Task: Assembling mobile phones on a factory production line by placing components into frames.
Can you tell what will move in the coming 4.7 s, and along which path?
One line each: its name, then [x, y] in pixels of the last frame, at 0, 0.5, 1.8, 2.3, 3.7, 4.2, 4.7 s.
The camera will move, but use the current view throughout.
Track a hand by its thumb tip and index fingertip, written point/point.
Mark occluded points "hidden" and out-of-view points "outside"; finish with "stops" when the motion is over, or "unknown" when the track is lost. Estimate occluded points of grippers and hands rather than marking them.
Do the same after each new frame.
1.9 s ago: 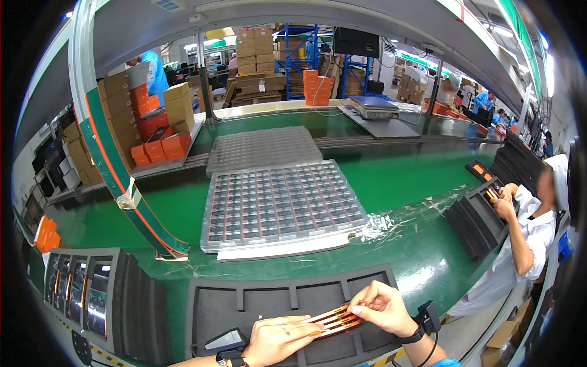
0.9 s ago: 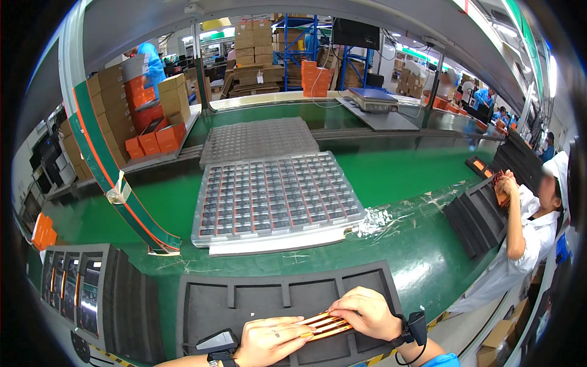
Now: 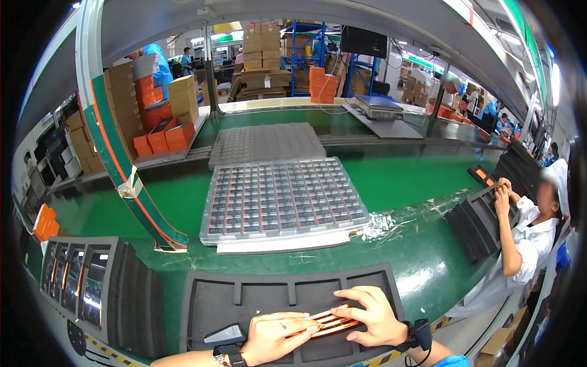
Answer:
stack of orange-edged phones: [327, 323] [328, 322] [317, 327] [314, 324] [320, 324] [315, 326] [323, 320]
left hand: [315, 332]/[315, 325] [315, 332]/[317, 326] [311, 328]/[317, 319] [308, 324]/[318, 308] [311, 325]/[319, 316] stops
right hand: [336, 333]/[336, 312] [351, 306]/[353, 303] [325, 329]/[323, 317] [321, 323]/[327, 320] [345, 335]/[349, 323] [318, 327]/[317, 322] [353, 320]/[354, 316]

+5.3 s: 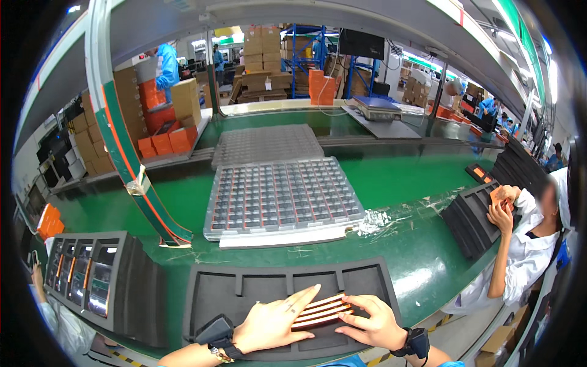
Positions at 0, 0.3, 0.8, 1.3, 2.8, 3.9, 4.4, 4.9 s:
stack of orange-edged phones: [316, 314] [310, 290] [302, 296] [318, 301] [361, 308] [442, 256] stops
black foam four-slot tray: [292, 307] [292, 307] [292, 307] [292, 307] [337, 305] [440, 257] stops
black foam four-slot tray: [83, 273] [83, 273] [83, 273] [83, 273] [83, 273] [83, 271] [171, 342] [338, 297]
stack of orange-edged phones: [81, 273] [81, 273] [81, 273] [81, 273] [81, 273] [81, 273] [167, 352] [341, 321]
left hand: [313, 329]/[316, 289] [309, 316]/[293, 289] [286, 300]/[291, 302] [259, 312]/[257, 313] [240, 322]/[241, 325] [136, 295]/[110, 281] outside outside
right hand: [338, 332]/[340, 317] [352, 309]/[352, 301] [312, 308]/[308, 297] [326, 310]/[333, 291] [425, 322]/[423, 309] unknown

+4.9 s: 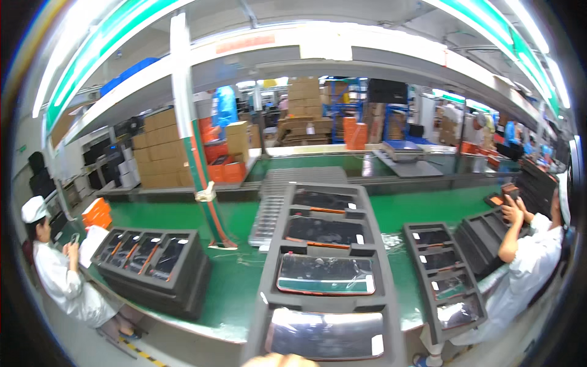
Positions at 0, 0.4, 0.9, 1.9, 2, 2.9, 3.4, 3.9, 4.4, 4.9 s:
black foam four-slot tray: [325, 257] [345, 298] [306, 303] [302, 308] [300, 306] [301, 301] stops
stack of orange-edged phones: [325, 271] [348, 303] [307, 301] [258, 278] [268, 287] [278, 298] [311, 294] [330, 297] [361, 291] [373, 298]
left hand: outside [234, 306]/[242, 301] [222, 286]/[228, 280] [264, 292]/[250, 275] [271, 298]/[257, 282] [280, 304]/[271, 318] [311, 298]/[313, 309] [330, 297]/[330, 311] [361, 288]/[364, 297] [381, 298]/[380, 307]
right hand: [354, 315]/[341, 303] [401, 303]/[399, 287] [422, 313]/[418, 300] [378, 320]/[381, 306] [379, 317]/[381, 303] [381, 315]/[380, 310] [381, 316]/[378, 313] [380, 315]/[379, 308] [385, 312]/[383, 307] [382, 314]/[388, 301]

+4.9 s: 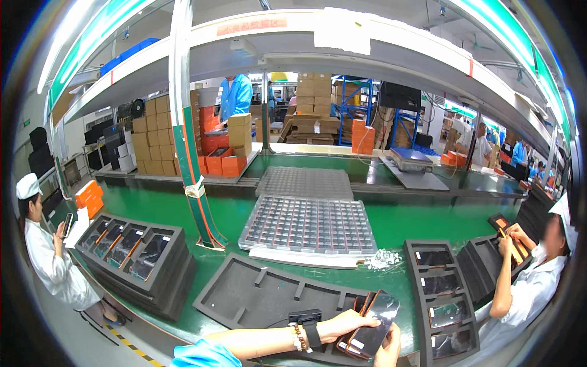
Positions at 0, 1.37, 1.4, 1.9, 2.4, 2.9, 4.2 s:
stack of orange-edged phones: [371, 324] [310, 319] [310, 319] [321, 314] hidden hidden hidden
left hand: [379, 323]/[376, 331] [301, 334]/[312, 305] [300, 334]/[312, 305] [302, 337]/[313, 309] [302, 336]/[305, 317] [303, 333]/[304, 316] [302, 328]/[296, 322]
right hand: [376, 337]/[385, 324] [326, 310]/[322, 309] [323, 311]/[319, 311] [285, 222]/[284, 216] [283, 210]/[284, 210] [283, 216]/[283, 214] [287, 205]/[289, 205]

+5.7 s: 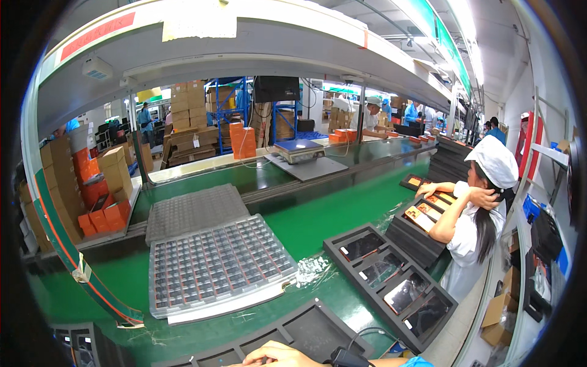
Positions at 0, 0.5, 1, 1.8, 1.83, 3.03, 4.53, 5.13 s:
left hand: outside outside/[262, 365] outside/[261, 365] outside/[262, 366] outside/[262, 366] outside/[261, 366] outside outside
right hand: outside outside/[257, 366] [273, 358]/[274, 354] [289, 359]/[289, 357] [288, 360]/[289, 358] [289, 360]/[288, 355] outside [293, 363]/[291, 359]

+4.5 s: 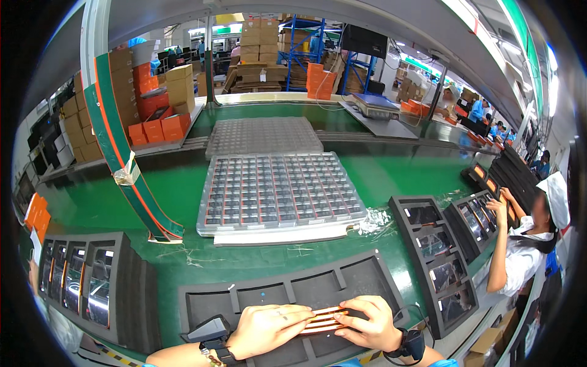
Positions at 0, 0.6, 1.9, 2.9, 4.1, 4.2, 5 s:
stack of orange-edged phones: [319, 321] [321, 321] [317, 319] [320, 321] [305, 294] [310, 298] [321, 304]
left hand: [304, 324]/[310, 314] [304, 324]/[312, 315] [302, 322]/[305, 316] [304, 324]/[312, 317] [310, 321]/[287, 290] [315, 325]/[290, 296] [328, 333]/[304, 302]
right hand: [336, 332]/[337, 318] [342, 312]/[343, 306] [332, 337]/[338, 326] [341, 330]/[344, 326] [336, 319]/[333, 288] [323, 327]/[315, 295] [324, 338]/[327, 307]

